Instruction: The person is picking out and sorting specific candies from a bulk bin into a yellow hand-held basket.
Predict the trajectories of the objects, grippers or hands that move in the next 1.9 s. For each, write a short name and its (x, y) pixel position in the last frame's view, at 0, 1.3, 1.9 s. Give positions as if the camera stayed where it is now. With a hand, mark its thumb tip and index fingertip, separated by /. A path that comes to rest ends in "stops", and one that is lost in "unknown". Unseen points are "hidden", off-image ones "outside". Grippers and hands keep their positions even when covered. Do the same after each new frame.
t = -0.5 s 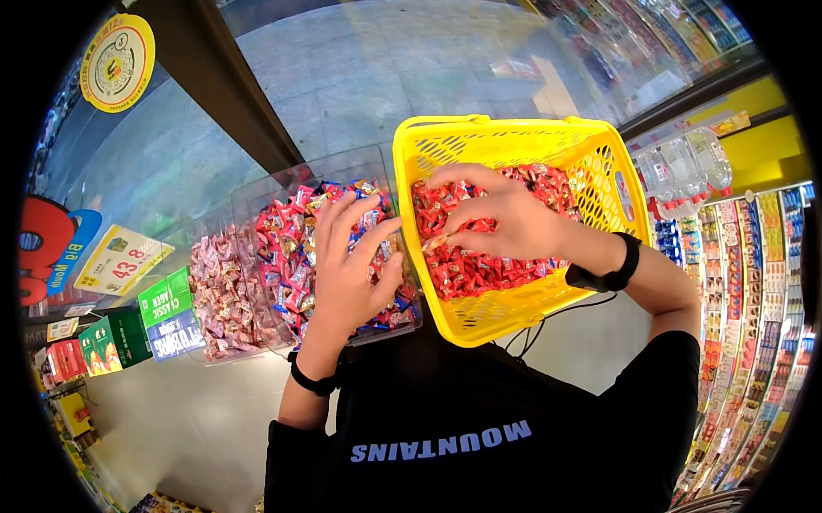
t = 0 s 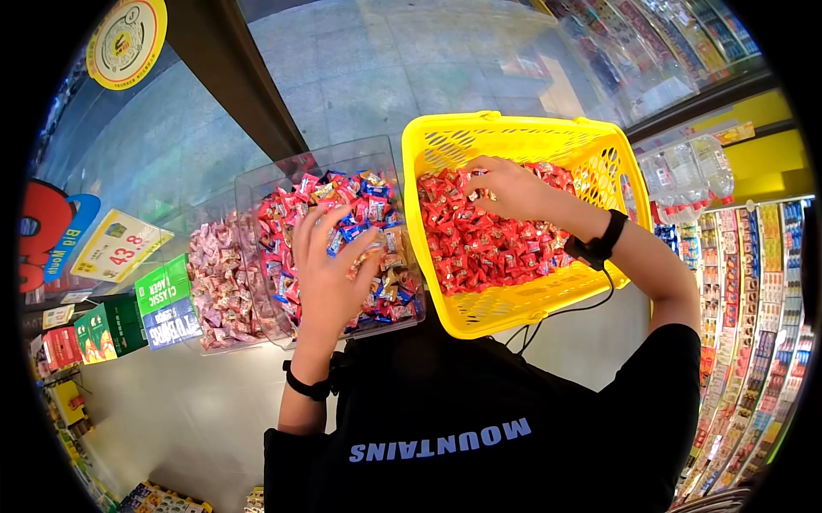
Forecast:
left hand: (371, 255)/(371, 236) (371, 249)/(364, 237) (340, 264)/(347, 235)
right hand: (478, 209)/(468, 201) (481, 211)/(478, 198) (503, 199)/(500, 191)

